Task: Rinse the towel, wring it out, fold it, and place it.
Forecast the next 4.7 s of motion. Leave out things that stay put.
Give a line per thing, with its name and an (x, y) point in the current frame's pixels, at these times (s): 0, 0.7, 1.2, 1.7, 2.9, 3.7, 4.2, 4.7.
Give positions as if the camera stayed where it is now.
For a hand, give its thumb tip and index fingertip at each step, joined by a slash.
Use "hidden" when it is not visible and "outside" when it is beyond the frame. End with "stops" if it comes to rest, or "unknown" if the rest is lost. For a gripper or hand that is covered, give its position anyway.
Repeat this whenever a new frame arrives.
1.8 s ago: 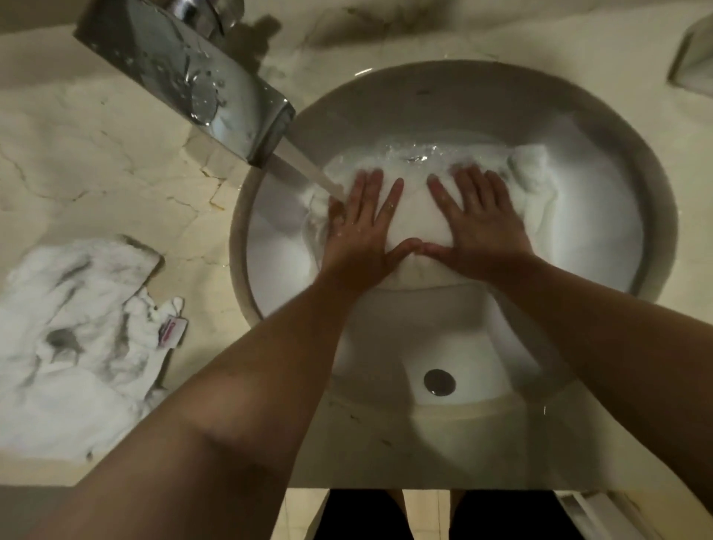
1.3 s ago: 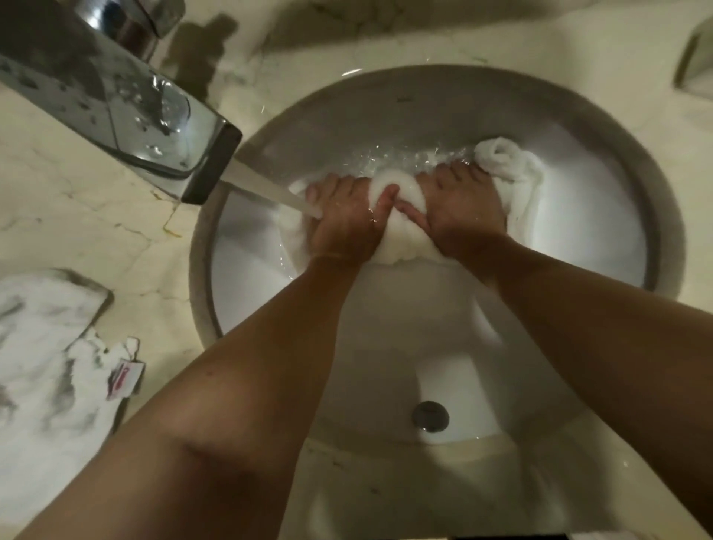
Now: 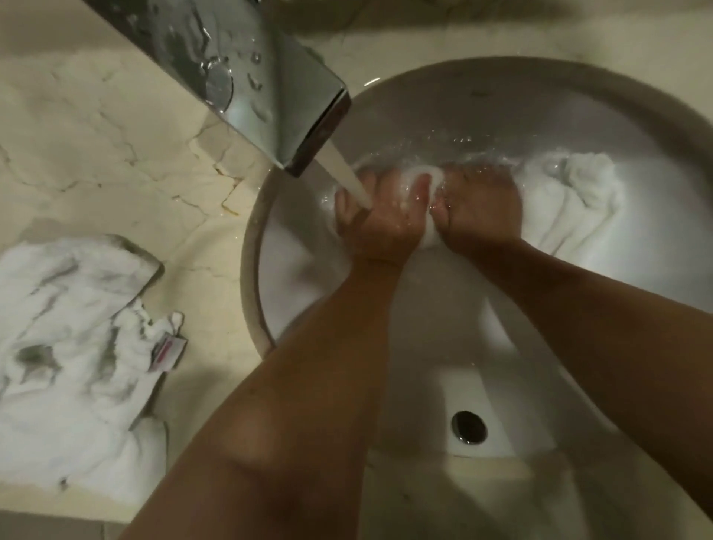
wet white towel: (437, 206) (432, 245) (475, 234) (466, 224) (439, 215) (448, 249) (440, 215) (436, 220)
left hand: (408, 172)/(386, 175) (393, 218)/(382, 232) (484, 227)/(441, 198) (447, 181)/(432, 188) (489, 166)/(459, 195) (418, 225)/(408, 206) (425, 191)/(399, 188) (410, 169)/(401, 179)
right hand: (443, 192)/(451, 173) (443, 255)/(454, 214) (488, 234)/(519, 181) (494, 191)/(506, 206) (494, 191)/(504, 189) (487, 260)/(487, 211) (433, 210)/(459, 199) (437, 182)/(455, 206)

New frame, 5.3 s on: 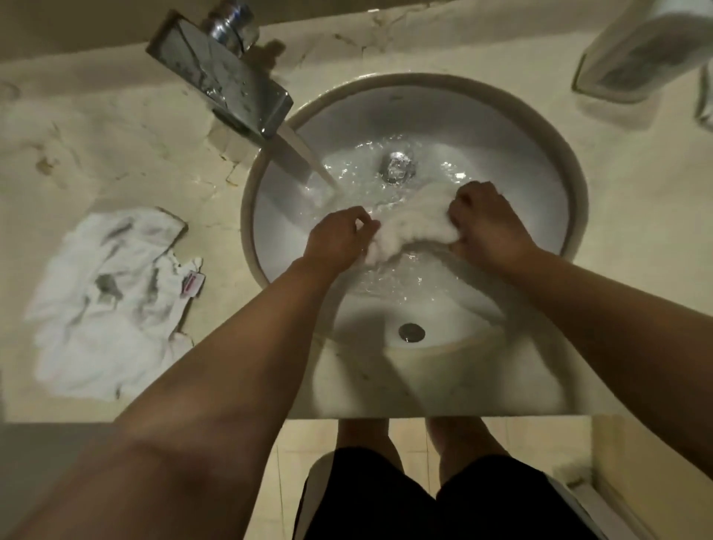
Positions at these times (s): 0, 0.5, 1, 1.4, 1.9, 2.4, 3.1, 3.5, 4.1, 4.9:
wet white towel: (414, 220) (411, 240) (430, 222) (457, 188) (489, 221) (470, 124) (407, 233) (402, 194) (397, 203) (375, 201)
left hand: (375, 220)/(369, 234) (375, 240)/(364, 238) (418, 216)/(408, 223) (414, 170)/(397, 186) (394, 237)/(390, 244) (281, 46)/(317, 39) (327, 188)/(330, 188) (389, 210)/(380, 168) (386, 169)/(366, 175) (363, 199)/(353, 166)
right hand: (447, 247)/(467, 227) (451, 225)/(454, 215) (444, 218)/(458, 211) (470, 185)/(515, 177) (586, 2)/(642, 124) outside (465, 177)/(483, 188) (407, 216)/(416, 167) (401, 172)/(426, 175) (373, 211)/(381, 167)

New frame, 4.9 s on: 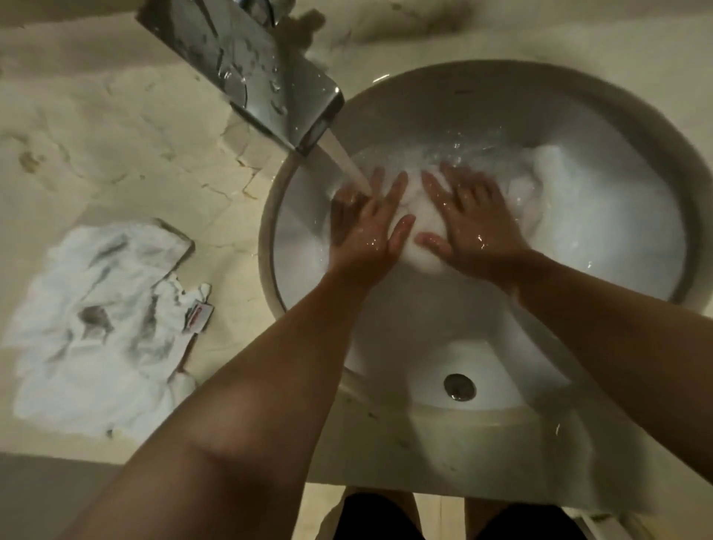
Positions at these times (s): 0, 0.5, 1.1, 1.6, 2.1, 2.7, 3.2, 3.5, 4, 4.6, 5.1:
wet white towel: (421, 217) (431, 201) (445, 219) (464, 196) (467, 202) (479, 196) (475, 191) (454, 195) (390, 219) (380, 232) (400, 243)
chrome faucet handle: (265, 8) (265, 8) (265, 8) (265, 8) (265, 8) (265, 8) (265, 8) (265, 8) (265, 8) outside outside
left hand: (407, 214)/(397, 172) (414, 166)/(397, 191) (412, 178)/(392, 185) (471, 189)/(439, 170) (452, 164)/(438, 179) (490, 202)/(461, 165) (467, 144)/(449, 154) (436, 209)/(407, 160) (381, 222)/(376, 220) (359, 207)/(362, 212) (352, 172)/(411, 213)
right hand: (419, 229)/(430, 175) (431, 179)/(446, 166) (462, 218)/(475, 171) (483, 185)/(510, 164) (476, 172)/(471, 172) (489, 203)/(525, 169) (492, 167)/(502, 187) (493, 176)/(504, 172) (416, 118)/(406, 102) outside (375, 244)/(404, 200)

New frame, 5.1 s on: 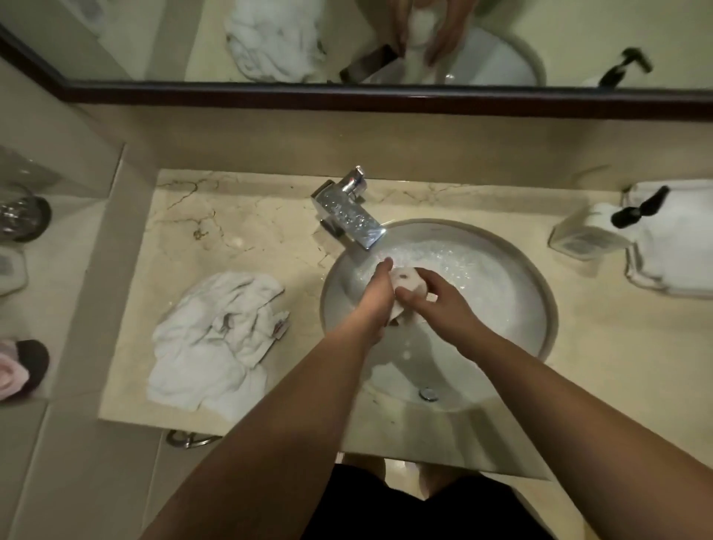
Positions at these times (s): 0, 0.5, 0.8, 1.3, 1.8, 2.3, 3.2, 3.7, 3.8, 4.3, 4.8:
wet white towel: (405, 292) (483, 311) (514, 324) (549, 341) (524, 352) (476, 318) (526, 268) (540, 268) (547, 266) (537, 318) (553, 255)
left hand: (387, 260)/(410, 280) (469, 280)/(474, 275) (491, 271)/(498, 281) (518, 265)/(511, 259) (449, 261)/(461, 272) (444, 322)/(428, 309) (533, 322)/(503, 286) (509, 268)/(504, 270) (515, 258)/(507, 271) (617, 184)/(626, 201) (511, 283)/(500, 259)
right hand: (398, 287)/(408, 274) (517, 295)/(495, 295) (559, 305)/(542, 304) (587, 299)/(586, 301) (542, 298)/(564, 283) (573, 214)/(565, 234) (604, 182)/(585, 184) (627, 184)/(618, 173) (641, 189)/(623, 181) (606, 241)/(570, 221) (630, 151)/(600, 177)

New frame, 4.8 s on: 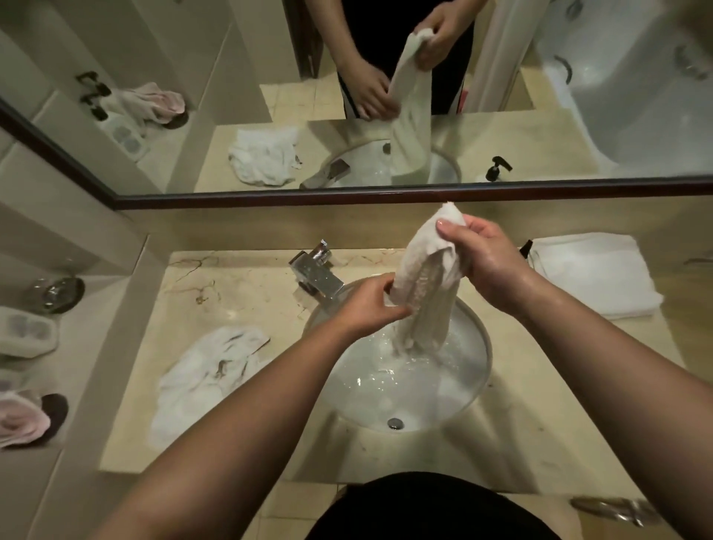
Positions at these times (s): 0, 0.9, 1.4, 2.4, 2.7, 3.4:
wet white towel: (428, 284) (407, 287) (395, 299) (425, 262) (405, 306) (402, 320)
left hand: (416, 308)/(410, 293) (401, 237)/(408, 239) (350, 234)/(358, 243) (416, 343)/(407, 326) (383, 328)/(384, 310) (395, 325)/(406, 306)
right hand: (436, 224)/(429, 238) (414, 236)/(406, 244) (388, 276)/(388, 269) (476, 161)/(465, 163) (471, 268)/(462, 270) (409, 322)/(401, 297)

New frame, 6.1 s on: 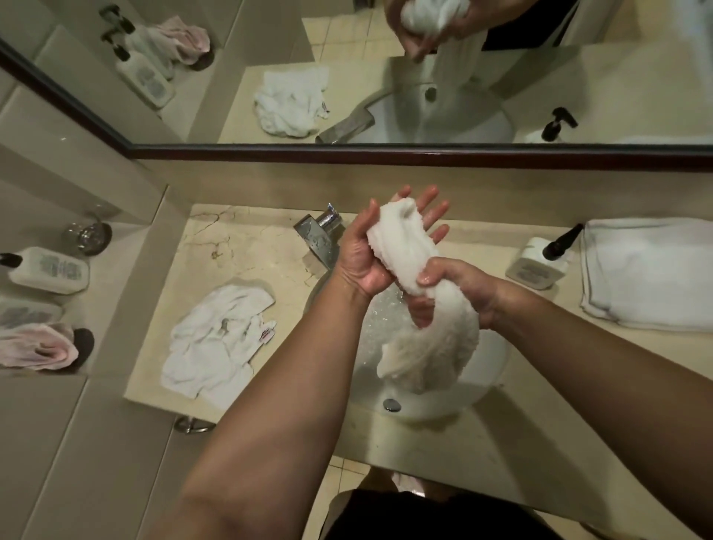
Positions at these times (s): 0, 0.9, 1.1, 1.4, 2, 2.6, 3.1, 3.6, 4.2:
wet white towel: (435, 295) (391, 295) (390, 289) (394, 292) (395, 286) (387, 283) (396, 294) (394, 305) (385, 290)
left hand: (405, 198)/(430, 196) (381, 265)/(386, 262) (388, 260)/(389, 260) (388, 221)/(411, 209) (399, 215)/(406, 204) (387, 256)/(387, 253) (395, 215)/(446, 202) (402, 228)/(416, 219) (380, 263)/(394, 250)
right hand: (410, 287)/(411, 298) (393, 303)/(402, 294) (380, 300)/(396, 294) (374, 293)/(380, 286) (371, 287)/(374, 280) (382, 295)/(391, 296) (373, 287)/(376, 285) (368, 299)/(373, 296) (379, 291)/(390, 288)

